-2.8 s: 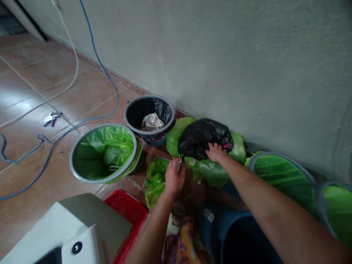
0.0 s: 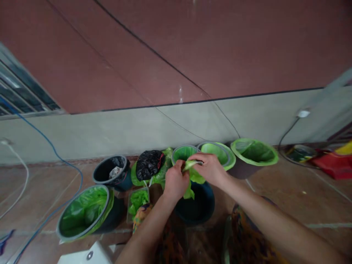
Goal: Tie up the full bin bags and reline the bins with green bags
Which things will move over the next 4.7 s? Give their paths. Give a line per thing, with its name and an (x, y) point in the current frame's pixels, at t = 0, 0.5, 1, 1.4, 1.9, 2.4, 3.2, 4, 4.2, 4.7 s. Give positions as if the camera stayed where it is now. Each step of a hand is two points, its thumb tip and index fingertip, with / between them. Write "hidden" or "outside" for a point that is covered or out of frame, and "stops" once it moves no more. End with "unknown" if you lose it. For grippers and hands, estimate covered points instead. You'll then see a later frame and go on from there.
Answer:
empty green bin bag: (193, 176) (192, 180) (196, 194) (205, 198) (204, 191) (197, 194) (203, 203) (196, 212) stops
left hand: (185, 171)/(187, 166) (163, 166)/(164, 164) (165, 168)/(167, 168) (187, 175)/(190, 175) (175, 174)/(176, 174) (161, 176)/(162, 175) (176, 177)/(178, 177) (181, 177)/(183, 177) (179, 180)/(181, 180) (181, 180)/(182, 179)
right hand: (195, 162)/(186, 163) (215, 170)/(211, 170) (214, 186)/(210, 171) (194, 175)/(191, 176) (207, 166)/(205, 169) (216, 178)/(218, 180) (200, 174)/(201, 179) (195, 180)/(195, 183) (197, 176)/(197, 179) (195, 184)/(191, 173)

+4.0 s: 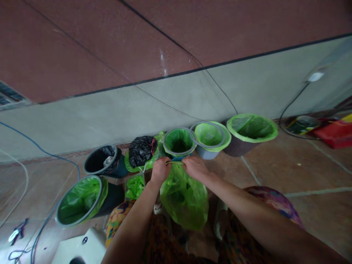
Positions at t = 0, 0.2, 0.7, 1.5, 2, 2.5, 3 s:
empty green bin bag: (185, 196) (184, 195) (186, 195) (184, 189) (185, 193) (184, 184) (184, 184)
left hand: (169, 163)/(171, 163) (167, 166)/(169, 166) (169, 166)/(171, 165) (163, 168)/(164, 167) (172, 168)/(172, 168) (160, 172)/(161, 172) (162, 169)/(163, 168)
right hand: (184, 165)/(184, 168) (186, 161)/(186, 164) (183, 170)/(179, 158) (191, 165)/(188, 157) (181, 166)/(179, 166) (196, 160)/(195, 163) (193, 159)/(191, 160)

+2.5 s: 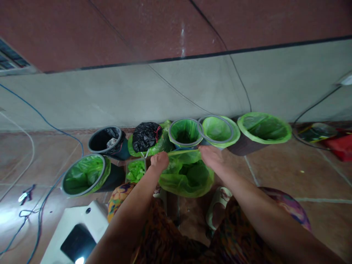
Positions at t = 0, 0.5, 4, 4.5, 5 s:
left hand: (164, 159)/(164, 160) (166, 157)/(166, 156) (164, 157)/(165, 150) (169, 146)/(170, 148) (164, 148)/(165, 145)
right hand: (202, 152)/(200, 155) (199, 151)/(195, 152) (205, 150)/(203, 152) (202, 156)/(204, 149) (206, 153)/(204, 153)

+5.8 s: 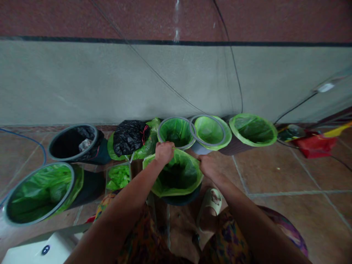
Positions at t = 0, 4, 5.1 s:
empty green bin bag: (176, 174) (186, 181) (183, 184)
left hand: (173, 149)/(174, 150) (159, 158)/(159, 159) (157, 155)/(157, 154)
right hand: (201, 164)/(198, 164) (197, 170)/(198, 160) (195, 168)/(195, 162)

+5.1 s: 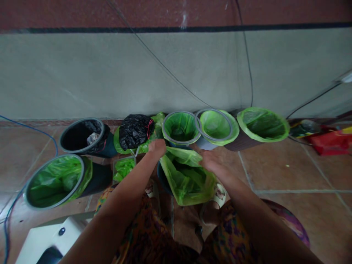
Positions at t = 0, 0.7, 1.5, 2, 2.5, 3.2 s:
empty green bin bag: (187, 177) (189, 183) (181, 172) (183, 176) (180, 172) (179, 173)
left hand: (162, 148)/(162, 147) (181, 151)/(177, 152) (165, 149)/(167, 149) (178, 152)/(177, 152) (164, 156)/(165, 153) (177, 146)/(178, 148)
right hand: (200, 162)/(200, 156) (187, 157)/(188, 143) (197, 155)/(196, 157) (188, 154)/(187, 153) (199, 150)/(197, 152) (198, 157)/(195, 158)

